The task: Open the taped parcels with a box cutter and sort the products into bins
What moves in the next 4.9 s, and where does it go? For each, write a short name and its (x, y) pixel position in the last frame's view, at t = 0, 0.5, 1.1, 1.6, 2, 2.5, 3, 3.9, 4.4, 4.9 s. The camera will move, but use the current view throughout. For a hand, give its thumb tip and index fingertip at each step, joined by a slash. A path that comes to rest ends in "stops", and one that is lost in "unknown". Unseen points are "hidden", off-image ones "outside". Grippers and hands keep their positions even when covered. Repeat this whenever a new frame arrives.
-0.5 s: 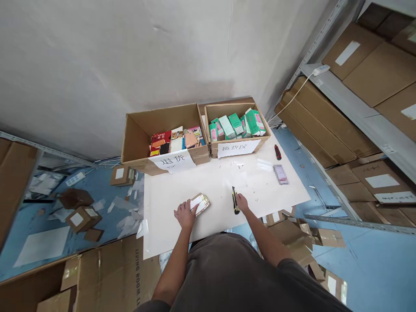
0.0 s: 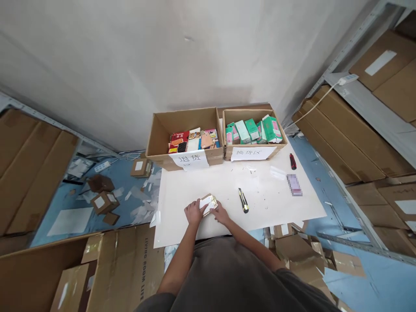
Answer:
small brown cardboard box: (208, 205) (189, 204) (191, 203) (181, 204) (180, 204) (179, 204) (178, 204) (179, 204) (174, 208) (174, 209)
translucent white wrapping sheet: hidden hidden (57, 234) (57, 234) (57, 234) (57, 234) (57, 234) (96, 229) (124, 225) hidden
left hand: (204, 204)/(199, 200) (176, 207)/(180, 206) (184, 209)/(185, 203) (174, 206)/(177, 204) (172, 210)/(175, 205) (173, 213)/(177, 210) (174, 220)/(172, 202) (177, 224)/(173, 223) (168, 225)/(168, 226) (169, 226)/(169, 225)

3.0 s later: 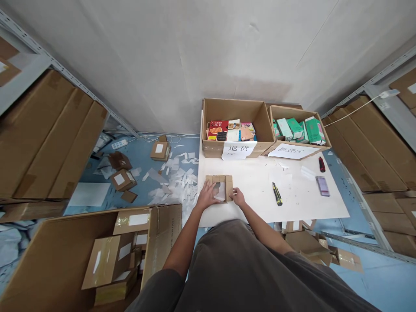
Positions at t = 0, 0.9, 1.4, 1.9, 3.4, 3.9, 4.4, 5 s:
small brown cardboard box: (219, 188) (220, 188) (214, 191) (214, 192) (209, 191) stops
flat pink product packet: hidden hidden hidden hidden (241, 183) (248, 185) (249, 191) (249, 190)
translucent white wrapping sheet: (220, 191) (208, 196) (206, 198) hidden (250, 183) (254, 189) (253, 194) (246, 192)
left hand: (219, 202)/(216, 185) (220, 205)/(216, 204) (212, 206)/(212, 206) (212, 207)/(212, 205) (247, 191)/(246, 189) unknown
right hand: (230, 194)/(231, 191) (222, 187)/(217, 176) (208, 190)/(206, 185) unknown

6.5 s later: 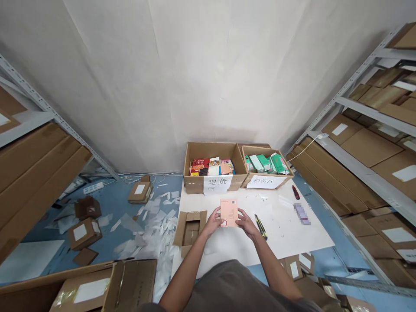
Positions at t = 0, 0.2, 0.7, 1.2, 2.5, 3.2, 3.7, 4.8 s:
flat pink product packet: (229, 212) (231, 211) (230, 210) (241, 203) (244, 209) (226, 168) stops
left hand: (225, 220)/(222, 208) (226, 218)/(222, 204) (230, 217)/(225, 200) (254, 219)/(247, 204) (268, 221)/(254, 200) (225, 165)/(220, 158) (226, 206)/(225, 201) (241, 240)/(242, 237)
right hand: (237, 222)/(236, 210) (236, 221)/(236, 208) (242, 219)/(243, 204) (254, 226)/(250, 209) (274, 218)/(265, 203) (235, 167)/(235, 162) (241, 205)/(239, 203) (242, 230)/(238, 230)

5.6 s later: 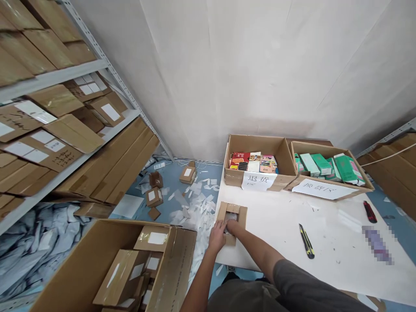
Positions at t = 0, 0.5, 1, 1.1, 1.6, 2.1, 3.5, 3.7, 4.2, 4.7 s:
small brown cardboard box: (231, 222) (231, 219) (262, 213) (281, 218) outside hidden hidden hidden hidden hidden
translucent white wrapping sheet: (231, 218) (230, 221) (268, 220) (291, 227) outside hidden hidden hidden hidden hidden
left hand: (221, 236)/(226, 221) (224, 233)/(226, 229) (255, 232)/(260, 229) (274, 237)/(279, 234) outside outside outside outside (124, 309)/(112, 301) (148, 255)/(141, 246)
right hand: (225, 225)/(224, 225) (235, 236)/(233, 231) (270, 235)/(268, 235) (291, 242)/(288, 242) outside outside outside outside (136, 258)/(120, 252) (144, 244)/(132, 238)

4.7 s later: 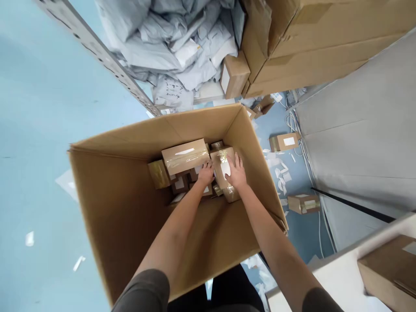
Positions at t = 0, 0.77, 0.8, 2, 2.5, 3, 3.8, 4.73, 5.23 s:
larger taped parcel with white label: (225, 169) (224, 165) (223, 166) (282, 276) outside outside outside outside outside
left hand: (213, 178)/(215, 161) (222, 186)/(224, 178) (222, 187)/(224, 179) outside outside outside outside unknown
right hand: (227, 174)/(227, 155) (230, 182)/(229, 162) (230, 184)/(228, 164) outside outside outside outside outside outside

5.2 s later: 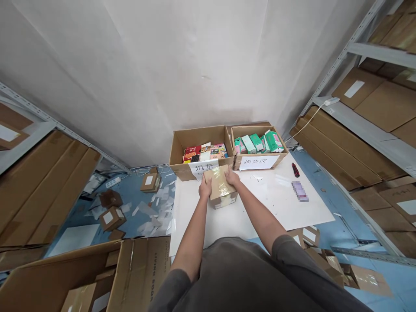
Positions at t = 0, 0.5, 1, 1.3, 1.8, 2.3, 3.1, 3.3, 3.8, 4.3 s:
yellow and black box cutter: (254, 206) (254, 206) (254, 206) (254, 206) (254, 206) (254, 206) (254, 206) (254, 206) (253, 205) (238, 184)
larger taped parcel with white label: (220, 186) (219, 187) (214, 196) (216, 195) (216, 192) (217, 192) (216, 192) (216, 192) (218, 195) (219, 196)
left hand: (210, 178)/(202, 175) (216, 196)/(209, 182) (211, 193)/(205, 183) (215, 221)/(207, 200) (210, 186)/(204, 177) (214, 208)/(203, 191) (212, 195)/(204, 184) (210, 203)/(207, 181) (212, 207)/(209, 184) (216, 208)/(211, 184)
right hand: (225, 172)/(229, 165) (229, 192)/(229, 178) unknown

